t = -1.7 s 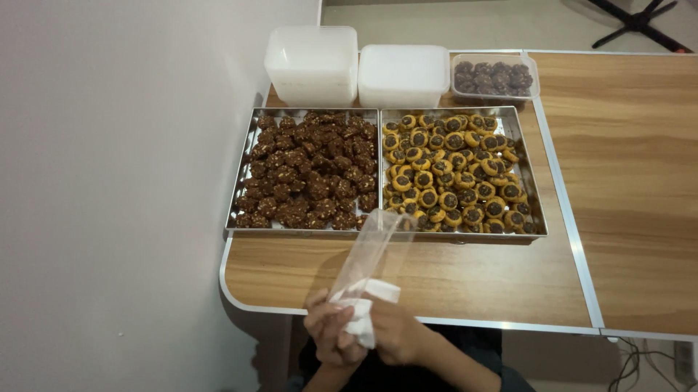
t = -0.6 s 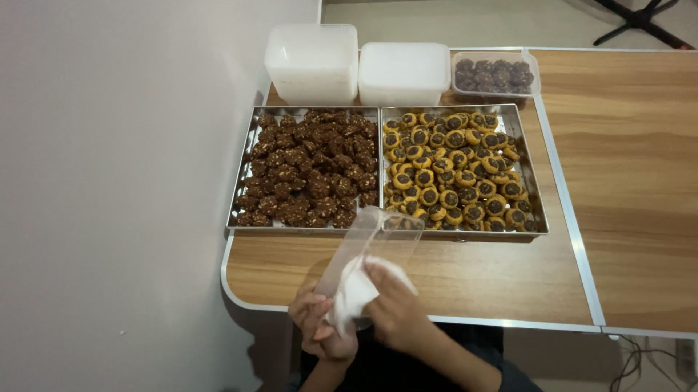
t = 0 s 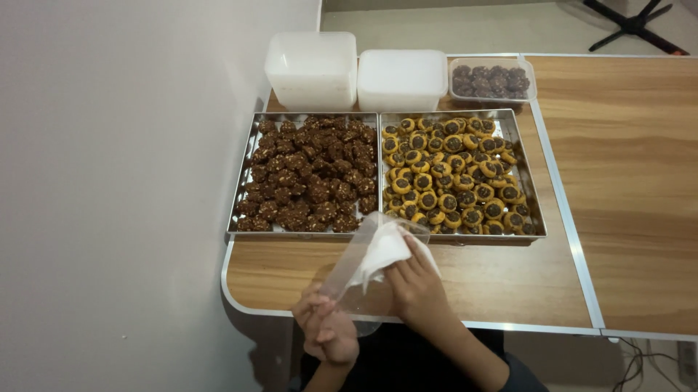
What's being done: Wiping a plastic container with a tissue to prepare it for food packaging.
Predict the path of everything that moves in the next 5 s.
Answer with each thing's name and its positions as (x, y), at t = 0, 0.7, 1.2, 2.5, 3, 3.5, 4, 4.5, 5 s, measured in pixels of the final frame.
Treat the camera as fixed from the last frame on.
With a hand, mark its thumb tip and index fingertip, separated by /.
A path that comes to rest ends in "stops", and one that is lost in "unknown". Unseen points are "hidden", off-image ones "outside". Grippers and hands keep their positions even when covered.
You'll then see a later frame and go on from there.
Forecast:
white tissue: (384, 252) (370, 295) (373, 278) (369, 286) (367, 287) (367, 289) (370, 289) (366, 292) (362, 298)
left hand: (319, 333)/(332, 304) (328, 331)/(344, 300) (338, 353)/(349, 320) (333, 333)/(348, 304) (336, 332)/(349, 300) (328, 325)/(343, 294) (336, 332)/(349, 301) (334, 330)/(347, 299) (331, 331)/(343, 301)
right hand: (392, 277)/(374, 263) (365, 324)/(353, 305) (383, 303)/(369, 288) (372, 313)/(358, 297) (369, 316)/(355, 301) (369, 315)/(354, 302) (373, 312)/(361, 302) (365, 320)/(352, 308) (363, 321)/(349, 313)

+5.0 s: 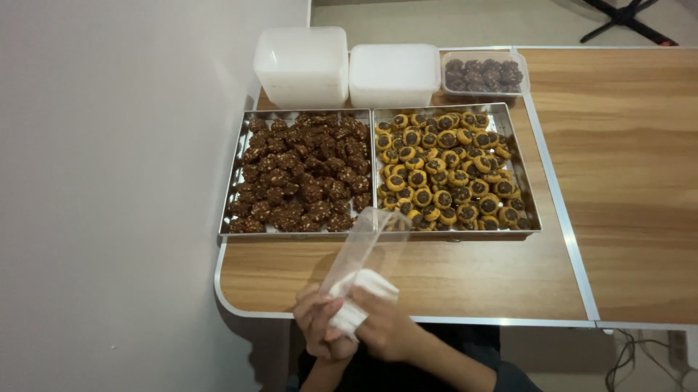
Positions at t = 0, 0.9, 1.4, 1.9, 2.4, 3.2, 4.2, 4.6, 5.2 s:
clear plastic container: (364, 267) (366, 273) (368, 274) (365, 272) (379, 275) (373, 270) (365, 266) (368, 267) (377, 268)
white tissue: (359, 299) (365, 297) (382, 257) (360, 294) (389, 270) (361, 287) (355, 297) (363, 292) (363, 299)
left hand: (328, 336)/(339, 304) (345, 358)/(355, 324) (346, 363)/(356, 325) (348, 351)/(355, 316) (355, 358)/(366, 323) (319, 331)/(335, 300) (318, 331)/(332, 300) (332, 336)/(342, 302) (328, 330)/(344, 297)
right hand: (361, 322)/(346, 315) (374, 330)/(358, 324) (381, 293)/(368, 277) (367, 328)/(348, 316) (367, 324)/(354, 313) (369, 307)/(355, 291) (359, 322)/(341, 306) (371, 315)/(364, 311) (358, 329)/(353, 322)

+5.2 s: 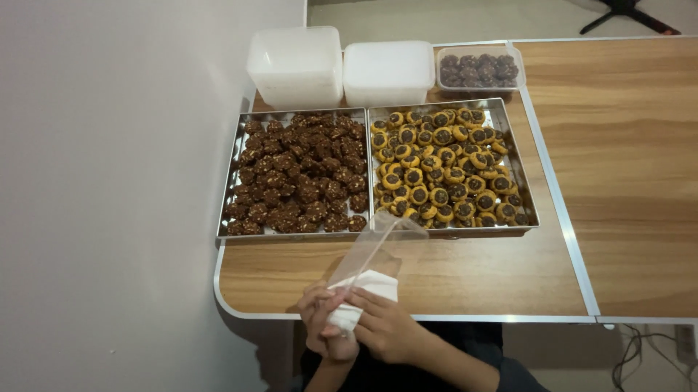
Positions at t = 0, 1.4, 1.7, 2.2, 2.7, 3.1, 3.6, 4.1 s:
clear plastic container: (374, 268) (366, 268) (370, 268) (379, 275) (404, 287) (402, 284) (414, 295) (417, 294)
white tissue: (361, 298) (367, 306) (380, 295) (399, 283) (435, 281) (435, 279) (423, 281) (424, 277)
left hand: (325, 330)/(341, 297) (348, 340)/(355, 308) (373, 348)/(378, 318) (394, 361)/(396, 330) (413, 376)/(416, 351) (409, 363)/(408, 342) (396, 371)/(422, 369) (418, 357)/(427, 356)
right hand: (357, 328)/(352, 322) (372, 311)/(358, 302) (387, 295)/(372, 294) (401, 276)/(386, 277) (420, 267)/(402, 267) (432, 262)/(410, 259) (442, 262)/(418, 256) (444, 259)/(411, 253)

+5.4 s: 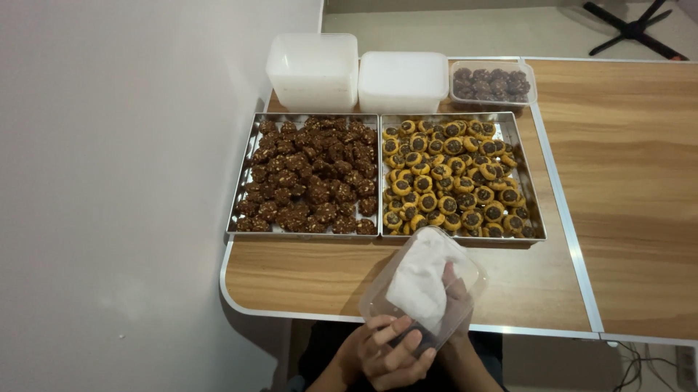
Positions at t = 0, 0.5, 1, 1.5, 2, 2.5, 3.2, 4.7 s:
clear plastic container: (423, 293) (417, 292) (381, 276) (363, 268) (372, 239) (371, 242) (394, 267) (442, 286)
white tissue: (422, 280) (422, 277) (369, 312) (359, 289) (354, 284) (363, 291) (433, 265) (446, 261)
left hand: (428, 362)/(433, 354) (427, 367)/(432, 352) (364, 348)/(371, 329) (317, 315)/(331, 304) (316, 277)/(326, 252) (332, 295)/(343, 267) (397, 337)/(403, 316) (434, 356)/(441, 357)
right hand: (453, 264)/(426, 253) (445, 263)/(416, 260) (377, 342)/(373, 351) (374, 302)/(366, 288) (374, 297)/(363, 285) (371, 315)/(360, 309) (447, 260)/(417, 247) (458, 269)/(437, 278)

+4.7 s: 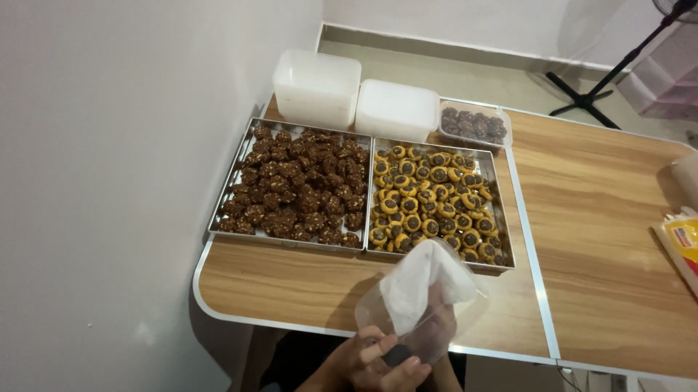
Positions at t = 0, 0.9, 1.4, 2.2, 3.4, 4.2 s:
clear plastic container: (421, 304) (386, 283) (390, 285) (392, 283) (394, 288) (351, 288)
white tissue: (422, 283) (392, 306) (420, 280) (372, 299) (391, 302) (573, 310)
left hand: (416, 368)/(425, 368) (399, 344)/(410, 336) (404, 356)/(411, 337) (415, 362)/(415, 348) (392, 354)/(399, 343) (279, 279)/(299, 260)
right hand: (433, 291)/(412, 299) (401, 321)/(387, 309) (432, 288)/(410, 281) (385, 310)/(367, 322) (405, 323)/(391, 317) (584, 323)/(572, 298)

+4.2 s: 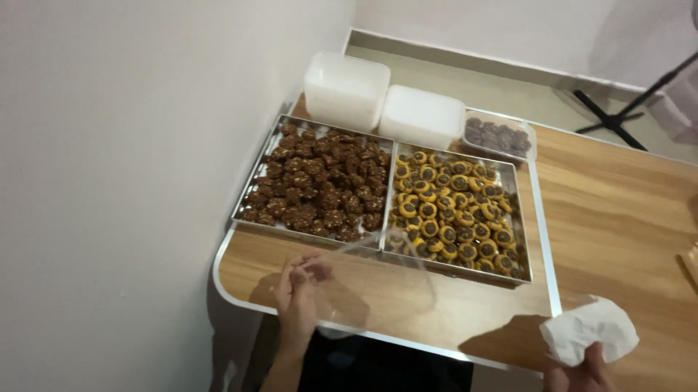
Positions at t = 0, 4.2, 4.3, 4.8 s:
clear plastic container: (365, 285) (353, 293) stops
white tissue: (589, 331) (393, 307) (412, 298) (391, 312)
clear plastic lid: hidden (401, 277) (404, 313) (399, 278)
left hand: (296, 269)/(316, 254) (387, 311)/(377, 254) (399, 341)/(401, 273) (386, 334)/(387, 287)
right hand: (600, 344)/(589, 318) (377, 342)/(382, 298) (401, 325)/(407, 276) (386, 334)/(377, 297)

